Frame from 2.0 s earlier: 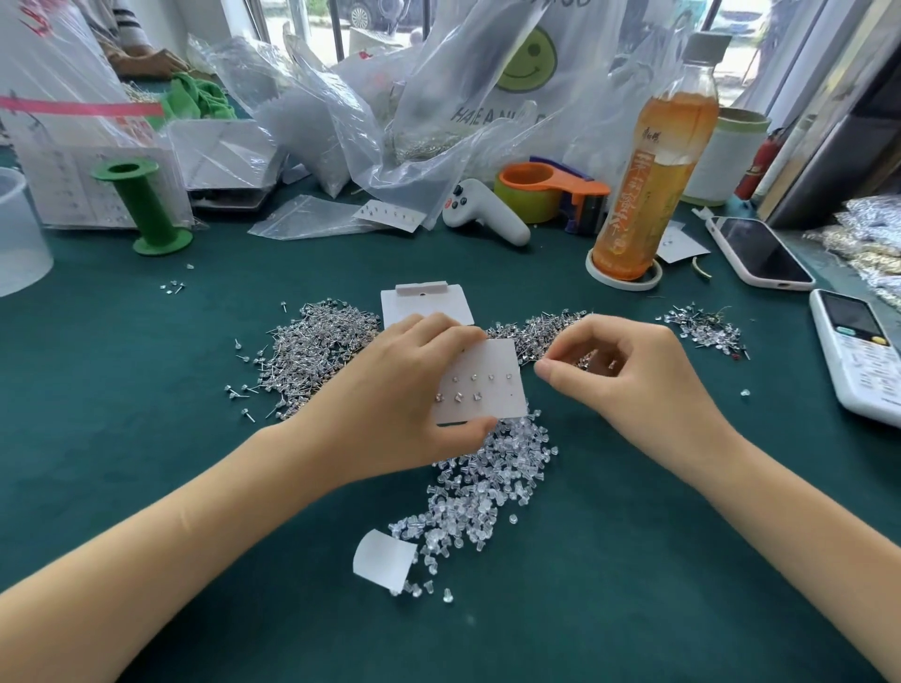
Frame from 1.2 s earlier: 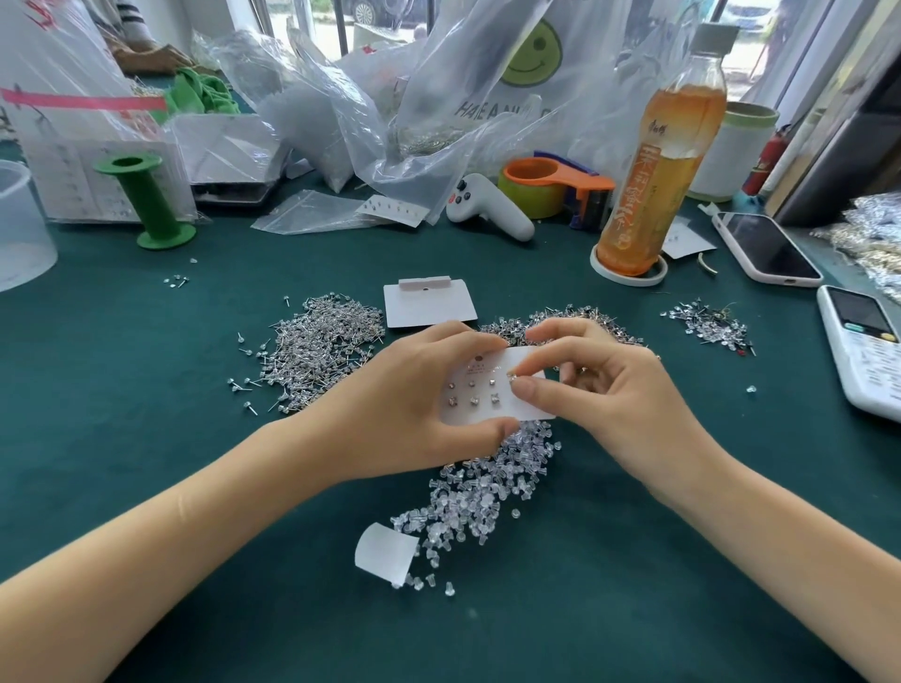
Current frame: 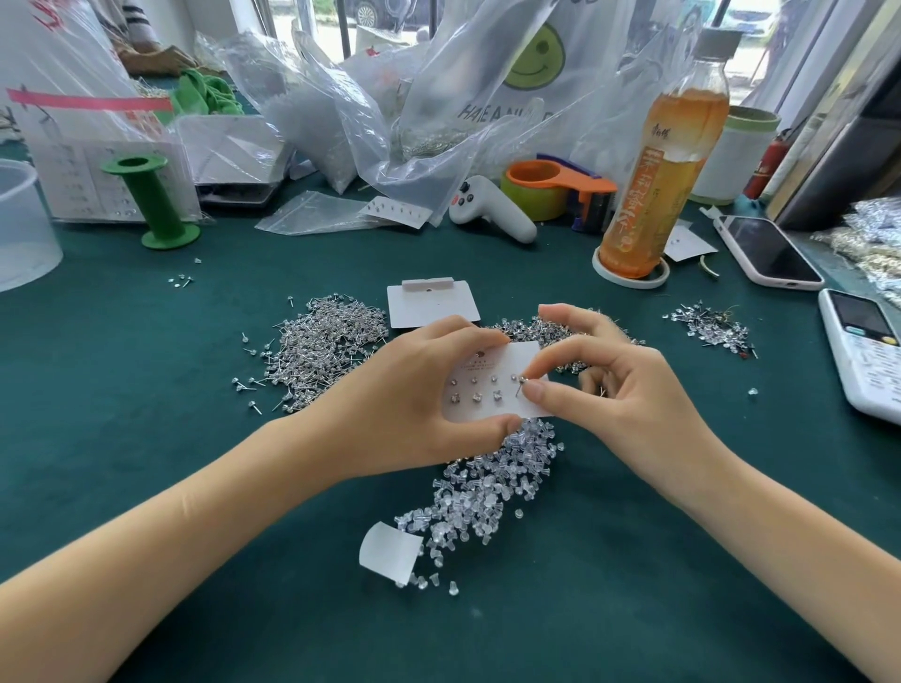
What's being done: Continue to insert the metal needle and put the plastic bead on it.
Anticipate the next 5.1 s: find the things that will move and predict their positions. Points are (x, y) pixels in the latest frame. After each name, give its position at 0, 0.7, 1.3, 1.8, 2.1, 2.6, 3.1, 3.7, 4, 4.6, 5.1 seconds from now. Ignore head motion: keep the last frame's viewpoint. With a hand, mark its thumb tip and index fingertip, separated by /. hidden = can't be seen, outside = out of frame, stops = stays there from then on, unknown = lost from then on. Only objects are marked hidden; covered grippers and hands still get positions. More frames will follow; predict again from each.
white earring card: (493, 382) (491, 384) (489, 378) (457, 354) (455, 356) (460, 363) (477, 379) (476, 380) (476, 379) (477, 380) (478, 371)
metal stud needle: (521, 382) (523, 388) (525, 373) (485, 348) (485, 351) (491, 359) (512, 373) (511, 375) (511, 375) (512, 375) (514, 367)
metal stud needle: hidden hidden hidden hidden (525, 364) (538, 368) (520, 384) stops
left hand: (528, 424)/(518, 335) (519, 427)/(512, 336) (519, 419)/(510, 327) (481, 384)/(466, 318) (481, 385)/(466, 318) (488, 394)/(475, 325) (505, 414)/(498, 336) (506, 416)/(501, 336) (507, 415)/(499, 335) (507, 417)/(503, 337) (509, 411)/(501, 329)
right hand: (521, 388)/(525, 380) (523, 395)/(529, 387) (532, 371)/(532, 363) (532, 369)/(536, 362) (528, 371)/(529, 366) (547, 373)/(555, 371) (533, 376)/(542, 383) (531, 371)/(539, 380) (533, 371)/(543, 379) (535, 369)/(542, 379) (538, 365)/(539, 344)

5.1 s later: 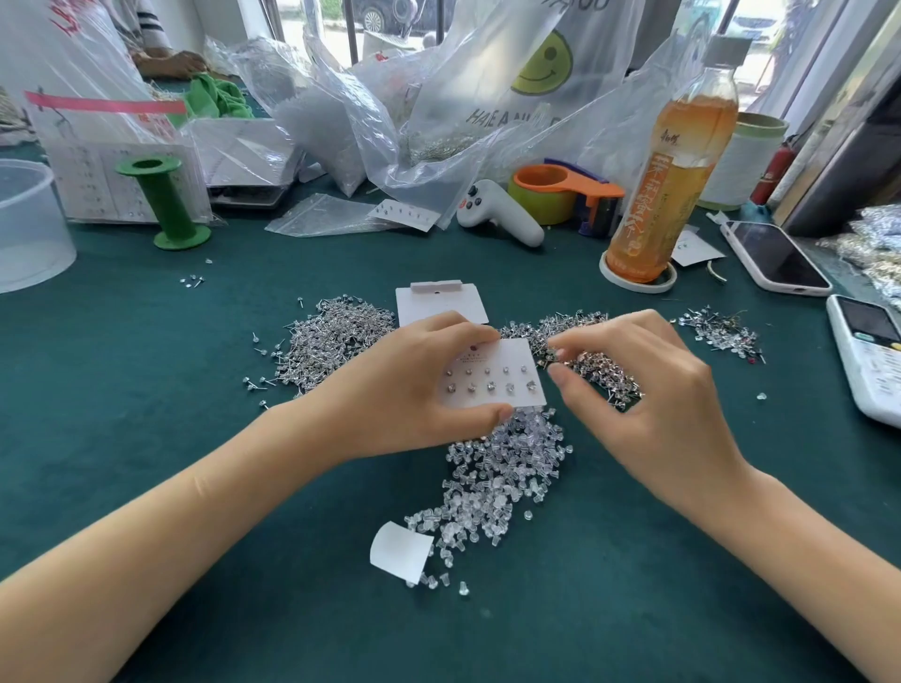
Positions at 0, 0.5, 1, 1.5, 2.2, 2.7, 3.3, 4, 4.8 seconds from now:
white earring card: (489, 373) (495, 376) (498, 379) (517, 348) (567, 339) (525, 389) (495, 456) (488, 466) (493, 464)
clear plastic bead: hidden hidden hidden hidden (487, 414) (483, 358) (532, 417) stops
left hand: (519, 412)/(511, 332) (526, 419)/(519, 333) (522, 423)/(518, 331) (473, 299)/(479, 280) (478, 414)/(492, 408) (474, 366)/(481, 356) (531, 420)/(534, 411) (523, 436)/(533, 419) (527, 431)/(538, 417)
right hand: (549, 368)/(549, 346) (525, 380)/(521, 375) (521, 393)/(521, 379) (550, 370)/(557, 347) (598, 365)/(609, 346) (572, 398)/(580, 390) (551, 419)/(540, 433) (550, 428)/(536, 441) (547, 433)/(533, 439)

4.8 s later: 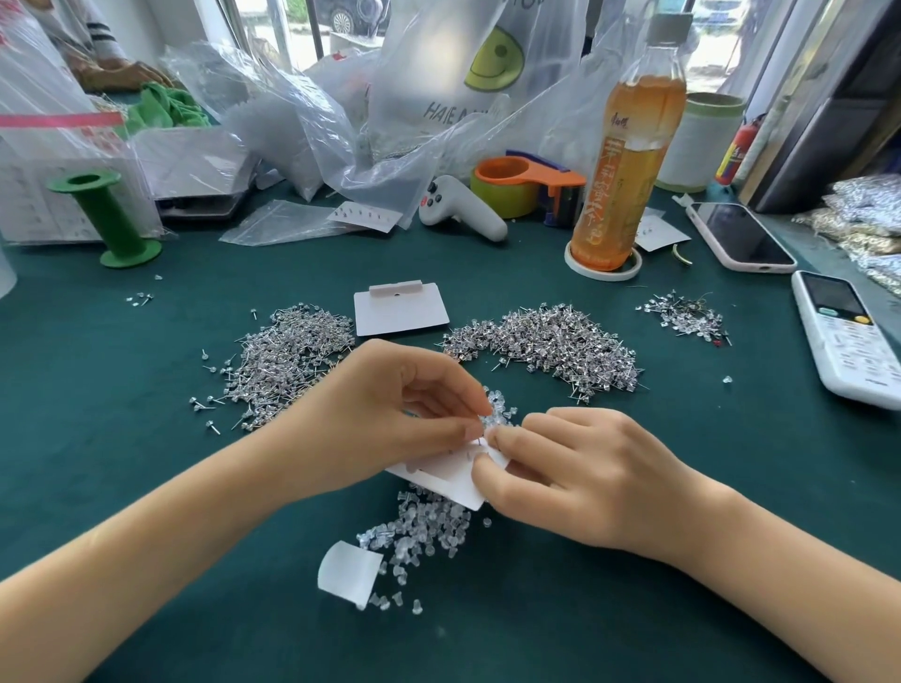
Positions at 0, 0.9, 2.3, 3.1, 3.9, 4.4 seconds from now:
white earring card: (446, 472) (437, 480) (524, 323) (522, 325) (440, 460) (439, 466)
clear plastic bead: hidden hidden hidden (467, 380) (500, 409) (504, 429)
left hand: (479, 435)/(490, 419) (482, 452)/(480, 425) (437, 376)/(473, 368) (454, 380)/(474, 363) (489, 421)/(509, 384) (499, 445)/(508, 413)
right hand: (503, 434)/(484, 443) (500, 439)/(481, 454) (551, 355)/(569, 334) (549, 356)/(565, 337) (510, 423)/(491, 445) (510, 424)/(486, 443)

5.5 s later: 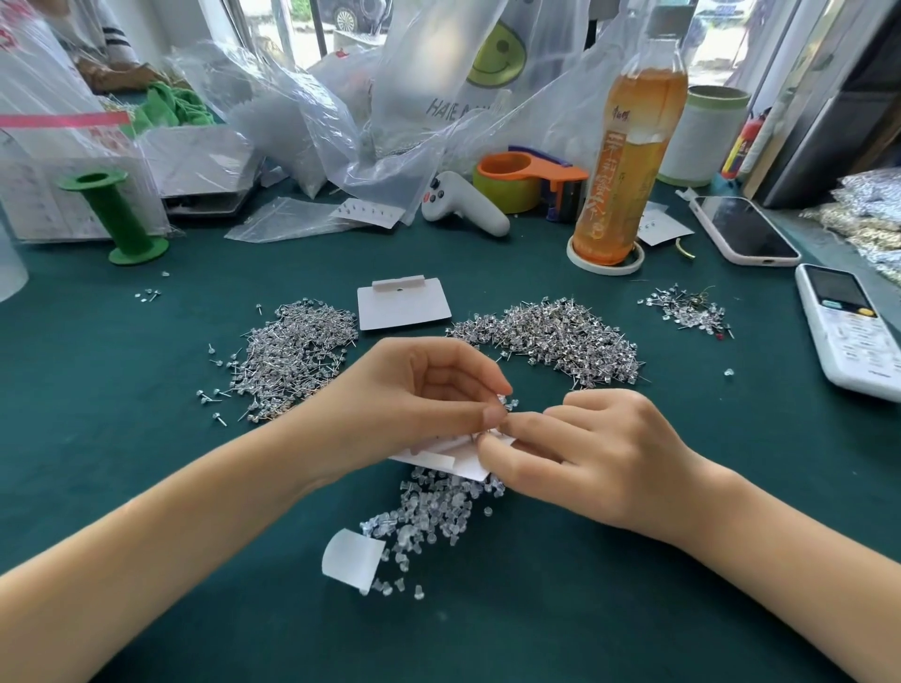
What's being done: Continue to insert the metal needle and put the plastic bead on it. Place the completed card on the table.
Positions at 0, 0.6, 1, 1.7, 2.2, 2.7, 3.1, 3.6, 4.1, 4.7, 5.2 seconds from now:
white earring card: (450, 453) (454, 460) (453, 462) (437, 466) (444, 454) (436, 447) (497, 350) (322, 249) (161, 218) (155, 230) (148, 227)
left hand: (506, 424)/(510, 402) (502, 430)/(505, 411) (499, 437)/(504, 418) (499, 451)/(494, 424) (507, 432)/(494, 410) (500, 427)/(495, 403) (424, 311)/(437, 328) (265, 272)/(267, 264) (121, 226)/(126, 225) (114, 238)/(122, 239) (115, 236)/(105, 233)
right hand: (503, 422)/(488, 428) (508, 420)/(489, 429) (511, 421)/(487, 434) (515, 421)/(486, 437) (507, 420)/(488, 428) (507, 409)/(489, 424) (528, 365)/(541, 347) (344, 238)/(342, 209) (182, 220)/(182, 193) (157, 234)/(169, 205) (194, 232)/(176, 200)

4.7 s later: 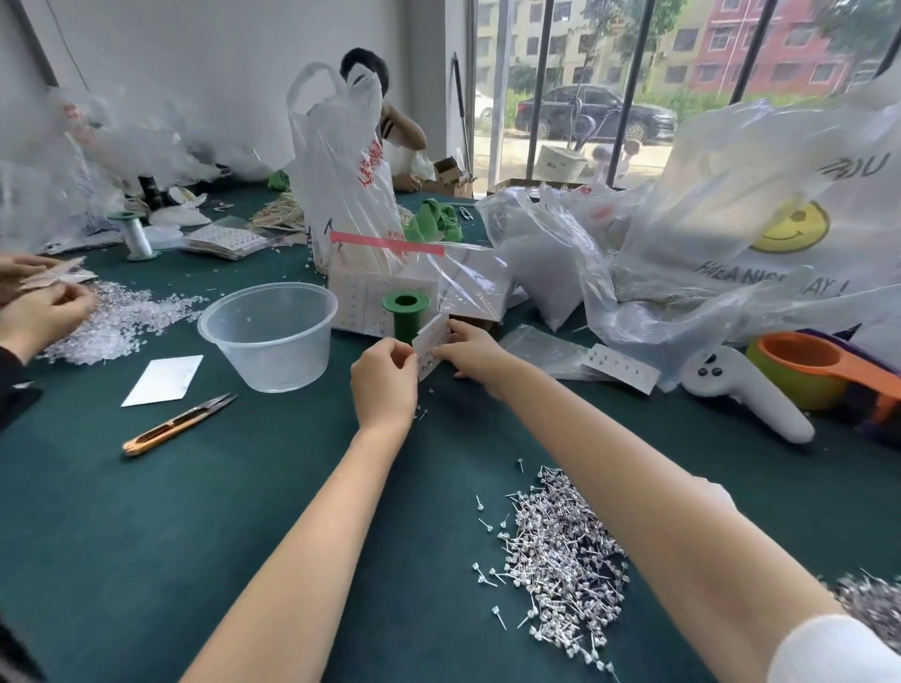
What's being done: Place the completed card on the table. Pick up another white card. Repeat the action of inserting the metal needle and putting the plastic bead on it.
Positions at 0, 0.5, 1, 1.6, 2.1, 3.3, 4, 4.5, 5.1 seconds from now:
white earring card: (718, 494) (718, 494) (718, 494) (747, 546) (765, 554) (607, 530) (629, 551) (637, 565) (692, 637)
metal stud needle: hidden hidden hidden hidden hidden hidden (601, 618) (612, 600) (616, 567)
left hand: (407, 354)/(409, 354) (408, 352)/(400, 346) (417, 328)/(421, 333) (686, 535)/(679, 499) (647, 523)/(668, 516) (569, 536)/(557, 437) (597, 553)/(583, 457) (601, 567)/(589, 466) (656, 648)/(642, 479)
right hand: (434, 352)/(443, 323) (462, 357)/(452, 322) (586, 383)/(575, 394) (697, 554)/(703, 524) (744, 546)/(757, 567) (612, 620)/(606, 581) (606, 621)/(610, 627) (616, 616)/(617, 613) (623, 569)/(621, 576)

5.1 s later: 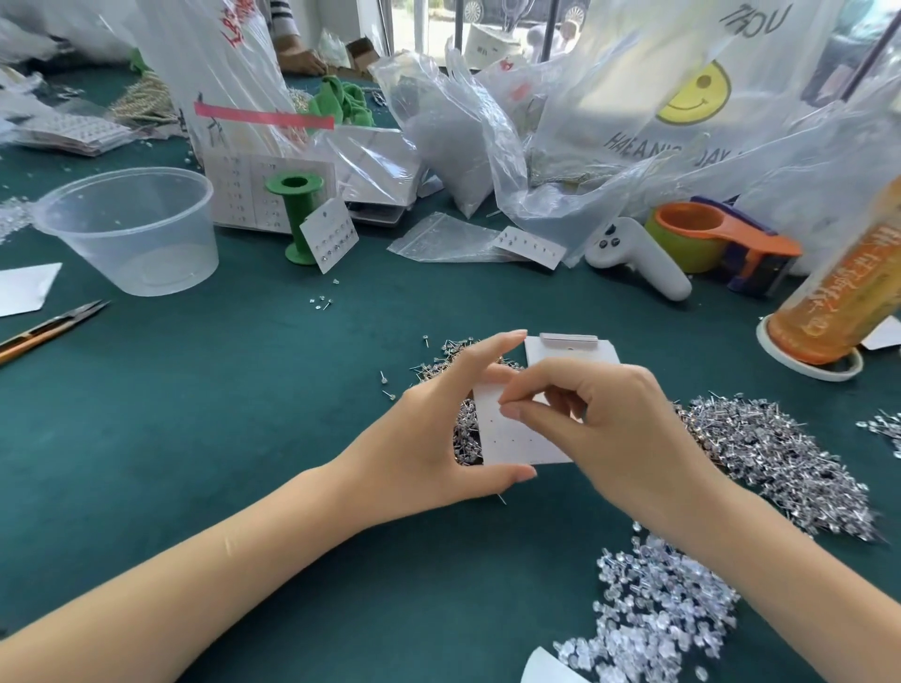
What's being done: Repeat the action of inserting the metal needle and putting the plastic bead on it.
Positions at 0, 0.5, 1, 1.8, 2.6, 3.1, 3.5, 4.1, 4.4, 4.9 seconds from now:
white earring card: (524, 423) (524, 431) (497, 376) (492, 369) (516, 402) (522, 416) (534, 423) (711, 471) (824, 502) (832, 517)
metal stud needle: (500, 407) (493, 424) (463, 377) (458, 371) (480, 400) (489, 413) (499, 417) (648, 455) hidden hidden
metal stud needle: hidden hidden hidden (508, 444) (522, 391) (512, 407) (520, 413) (678, 462) hidden hidden
left hand: (533, 468)/(525, 328) (535, 478)/(530, 330) (510, 419)/(479, 301) (502, 413)/(479, 302) (520, 446)/(508, 319) (528, 458)/(521, 329) (532, 464)/(529, 338) (697, 510)/(696, 346) (800, 548)/(819, 368) (802, 575)/(869, 409)
right hand: (507, 409)/(503, 413) (503, 426)/(499, 429) (520, 436)/(538, 448) (513, 447)/(510, 445) (534, 401)/(529, 402) (527, 418)/(526, 421) (536, 424)/(534, 426) (706, 435)/(661, 382) (784, 473)/(732, 432) (799, 501)/(780, 477)

